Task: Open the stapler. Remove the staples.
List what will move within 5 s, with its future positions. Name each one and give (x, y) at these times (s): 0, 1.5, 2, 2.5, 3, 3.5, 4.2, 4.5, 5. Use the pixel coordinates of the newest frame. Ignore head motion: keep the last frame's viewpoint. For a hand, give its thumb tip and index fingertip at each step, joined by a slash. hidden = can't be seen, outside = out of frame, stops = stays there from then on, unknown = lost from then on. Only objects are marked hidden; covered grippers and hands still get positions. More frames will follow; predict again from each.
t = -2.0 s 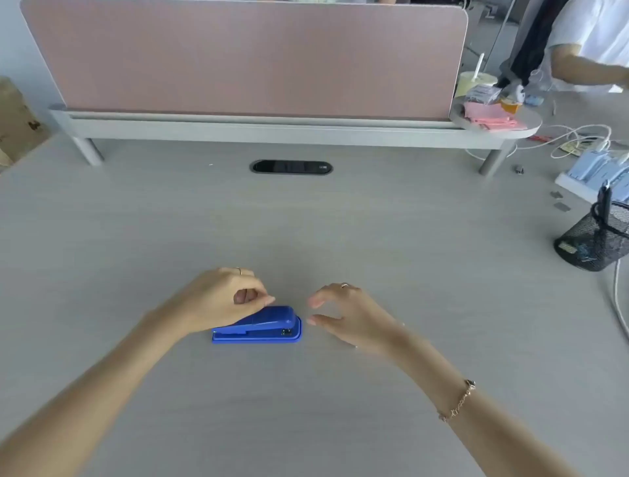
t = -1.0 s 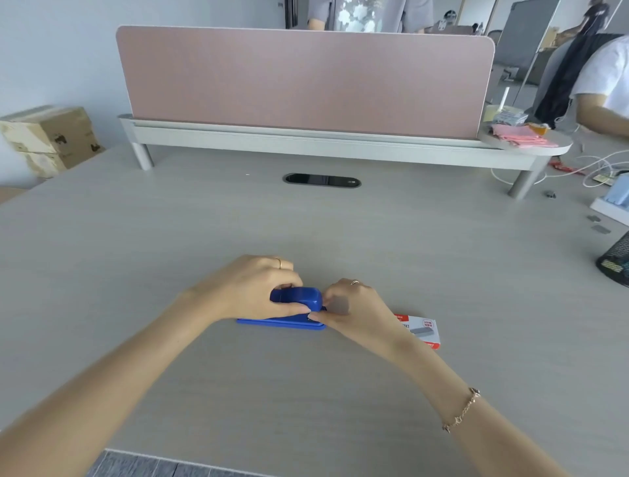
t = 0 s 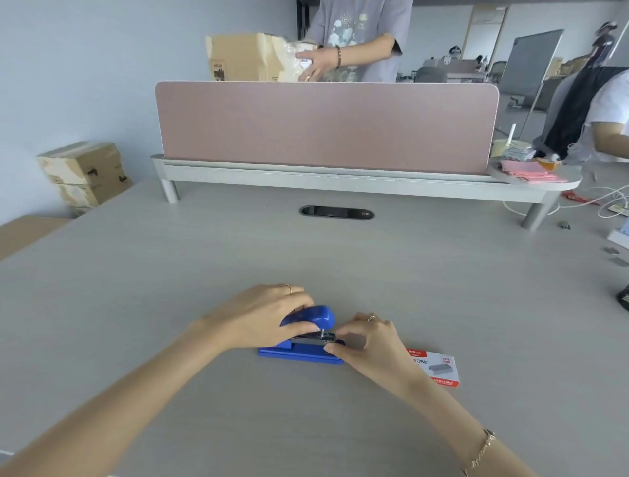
blue stapler: (303, 340) (273, 349) (276, 352) stops
left hand: (317, 323)/(307, 315) (214, 342)/(217, 330) (251, 341)/(257, 314) (356, 359)/(359, 325) (411, 380)/(406, 350) (416, 380)/(405, 350) (404, 375)/(392, 347) (394, 375)/(383, 348) (396, 366)/(389, 350)
right hand: (326, 342)/(331, 343) (325, 347)/(330, 350) (327, 346)/(333, 342) (413, 351)/(410, 335) (446, 375)/(447, 352) (445, 375)/(439, 345) (448, 374)/(441, 349) stops

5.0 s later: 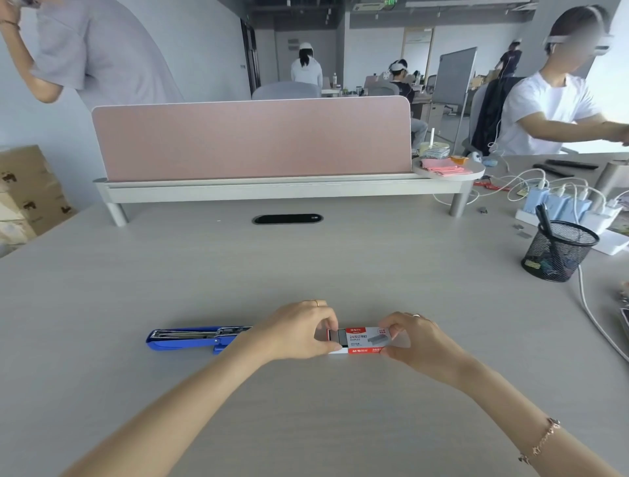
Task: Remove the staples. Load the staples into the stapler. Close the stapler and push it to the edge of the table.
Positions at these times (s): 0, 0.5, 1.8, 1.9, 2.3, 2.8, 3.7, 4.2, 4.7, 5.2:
red and white staple box: (365, 340) (366, 341) (346, 342) (341, 344) (342, 350) stops
silver strip of staples: hidden hidden (323, 320) (322, 319) (299, 312) (273, 320) (273, 328) (270, 329) hidden hidden
left hand: (340, 343)/(334, 332) (340, 346)/(333, 329) (321, 306)/(313, 316) (317, 303)/(310, 314) (295, 301)/(287, 311) (271, 324)/(266, 320) (271, 330)/(268, 326) (236, 344)/(237, 327) (167, 352)/(170, 340) (164, 318)/(172, 310)
right hand: (385, 346)/(378, 325) (385, 347)/(379, 328) (328, 341)/(335, 320) (322, 333)/(330, 320) (304, 313)/(307, 309) (279, 317)/(279, 311) (277, 324)/(278, 318) (280, 332)/(284, 323) (280, 342)/(286, 325) (281, 344)/(285, 330)

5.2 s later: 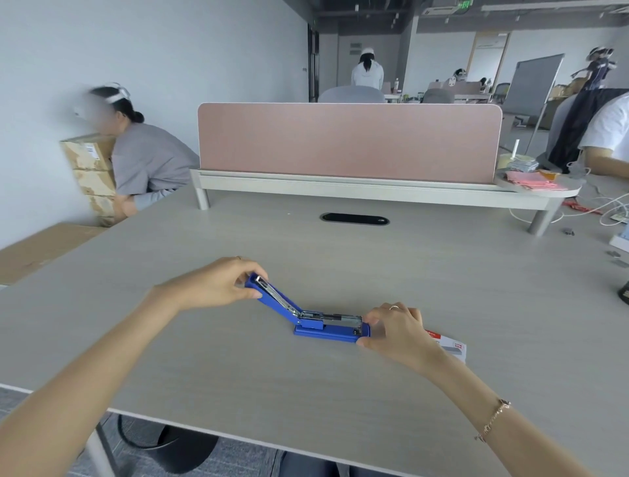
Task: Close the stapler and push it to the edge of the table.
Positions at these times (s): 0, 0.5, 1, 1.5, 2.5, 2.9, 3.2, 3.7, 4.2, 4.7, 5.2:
blue stapler: (314, 323) (332, 320) (344, 323) (340, 323) (335, 325) (334, 325) (334, 324) (339, 321) (357, 280) (367, 235) (372, 210)
left hand: (257, 293)/(265, 287) (328, 294)/(326, 283) (346, 318)/(346, 308) (330, 320)/(336, 312) (317, 325)/(322, 318) (306, 334)/(308, 321) (306, 331)/(309, 321) (310, 327)/(313, 317) (330, 292)/(331, 284) (345, 251)/(343, 246) (353, 227)/(352, 223)
right hand: (357, 334)/(360, 322) (361, 334)/(361, 323) (364, 335)/(363, 327) (355, 310)/(355, 300) (358, 325)/(358, 306) (353, 343)/(360, 331) (355, 339)/(363, 331) (360, 333)/(368, 327) (376, 295)/(378, 288) (382, 254)/(386, 248) (385, 231)/(388, 228)

